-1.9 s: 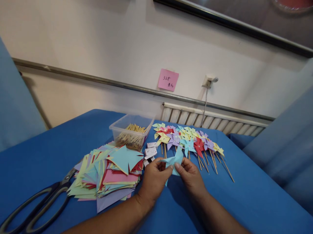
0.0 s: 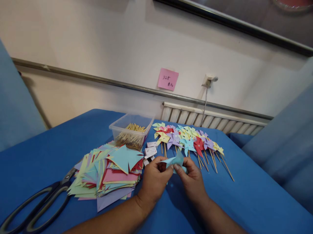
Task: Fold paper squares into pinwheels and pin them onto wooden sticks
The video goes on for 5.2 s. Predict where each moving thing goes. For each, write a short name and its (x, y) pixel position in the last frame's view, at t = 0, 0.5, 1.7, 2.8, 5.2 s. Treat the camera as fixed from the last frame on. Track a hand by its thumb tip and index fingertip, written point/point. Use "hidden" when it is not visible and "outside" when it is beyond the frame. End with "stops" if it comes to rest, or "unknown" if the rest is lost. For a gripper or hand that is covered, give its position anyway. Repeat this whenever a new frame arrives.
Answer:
light blue paper pinwheel: (175, 161) (176, 163) (177, 160) (167, 156) hidden
left hand: (175, 166)/(171, 166) (175, 168)/(173, 168) (173, 166)/(170, 160) (168, 156)/(167, 160) unknown
right hand: (175, 166)/(175, 164) (176, 165)/(175, 164) (178, 161)/(176, 159) (169, 178)/(165, 164) (119, 109)/(121, 108)

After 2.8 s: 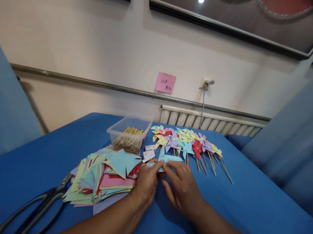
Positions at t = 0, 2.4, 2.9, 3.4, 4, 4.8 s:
wooden stick: hidden hidden hidden (170, 160) (180, 170) (172, 186)
right hand: (167, 182)/(163, 168) (117, 113)/(120, 112) unknown

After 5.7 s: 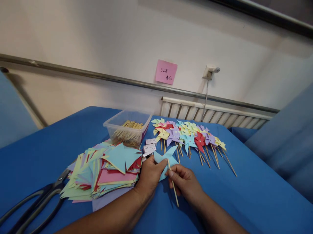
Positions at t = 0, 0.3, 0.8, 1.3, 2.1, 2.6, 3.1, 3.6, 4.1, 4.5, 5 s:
light blue paper pinwheel: (166, 160) (167, 160) (167, 159) (167, 159) (168, 158) (169, 158) (169, 158) (170, 157) (170, 156) (172, 153) (176, 156)
wooden stick: (173, 183) (173, 183) (173, 182) (173, 181) (174, 180) (176, 184) (176, 181) (177, 180) (177, 177) (177, 174) (176, 177)
left hand: (169, 159)/(167, 161) (169, 159)/(167, 161) (169, 159)/(167, 160) (169, 159)/(167, 160) (170, 159)/(167, 160) (172, 161)/(170, 161) (172, 161)/(169, 157) (173, 160)/(168, 156) (172, 160)/(170, 158) (171, 159)/(170, 155) (169, 155)/(168, 153)
right hand: (169, 170)/(168, 176) (168, 170)/(170, 178) (169, 169)/(172, 177) (169, 169)/(171, 177) (170, 167)/(170, 177) (172, 165)/(172, 174) (172, 165)/(172, 174) (172, 164)/(173, 174) (173, 163)/(176, 170) (175, 162)/(177, 170) (173, 164)/(173, 172)

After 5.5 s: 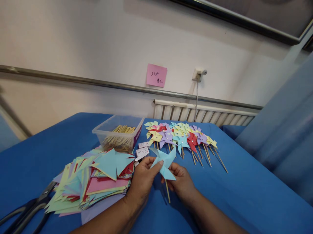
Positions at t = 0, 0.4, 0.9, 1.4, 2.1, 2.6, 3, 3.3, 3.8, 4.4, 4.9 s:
light blue paper pinwheel: (164, 161) (160, 159) (161, 157) (159, 159) (161, 156) (157, 153) (154, 151) (152, 150) (158, 147) (178, 139) (180, 142)
wooden stick: (166, 184) (160, 181) (163, 179) (163, 179) (166, 176) (164, 173) (161, 169) (160, 172) (163, 165) (182, 151) (181, 157)
left hand: (164, 161)/(161, 164) (160, 158)/(157, 162) (160, 159)/(161, 162) (151, 151)/(149, 146) (157, 155)/(158, 156) (157, 154)/(155, 159) (155, 153)/(152, 156) (153, 152)/(151, 155) (155, 153)/(154, 156) (162, 164)/(161, 165) (167, 176)/(167, 177)
right hand: (161, 171)/(164, 175) (156, 180)/(159, 177) (158, 176)/(158, 175) (158, 176)/(162, 180) (159, 172)/(161, 175) (156, 176)/(160, 177) (154, 177)/(160, 179) (159, 171)/(160, 180) (158, 172)/(163, 176) (179, 155)/(181, 162) (175, 160)/(177, 164)

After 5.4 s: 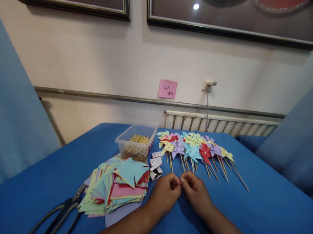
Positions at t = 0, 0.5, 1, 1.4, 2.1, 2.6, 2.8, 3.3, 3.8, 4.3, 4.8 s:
light blue slit paper square: (131, 170) (131, 170) (139, 170) (130, 161) (175, 181) (176, 175) (175, 178) (177, 177) (177, 178) (164, 180) (166, 183)
left hand: (180, 185)/(180, 187) (141, 159)/(141, 158) (141, 177)/(140, 176) (134, 162)/(134, 163) (165, 186)/(167, 175) (160, 174)/(168, 176) (160, 174)/(167, 181) (163, 178)/(170, 175) (165, 177)/(175, 177) (162, 175)/(165, 174) (165, 179)/(168, 180)
right hand: (180, 178)/(181, 184) (175, 189)/(176, 195) (174, 194)/(174, 199) (173, 193)/(174, 199) (181, 180)/(177, 180) (183, 175)/(185, 185) (182, 177)/(184, 185) (179, 180)/(179, 178) (179, 179)/(181, 180) (180, 188)/(182, 168) (175, 195)/(173, 196)

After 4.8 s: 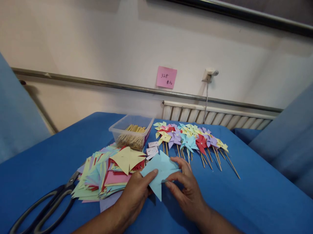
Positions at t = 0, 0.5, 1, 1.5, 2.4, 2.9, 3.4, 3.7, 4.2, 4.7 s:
light blue slit paper square: (160, 172) (160, 177) (159, 177) (166, 193) (180, 163) (176, 168) (167, 163) (168, 165) (167, 165) (170, 166)
left hand: (160, 168)/(162, 169) (163, 173)/(164, 177) (167, 177)/(166, 176) (168, 195)/(171, 191) (179, 167)/(178, 170) (177, 169)/(176, 171) (166, 162)/(168, 157) (169, 166)/(170, 165) (168, 164)/(171, 160) (168, 165)/(172, 160)
right hand: (169, 184)/(167, 184) (169, 180)/(171, 184) (169, 181)/(171, 185) (171, 183)/(169, 170) (182, 162)/(184, 158) (178, 166)/(179, 162) (174, 180)/(171, 166) (173, 178)/(171, 175) (177, 176)/(174, 173) (177, 177)/(172, 172)

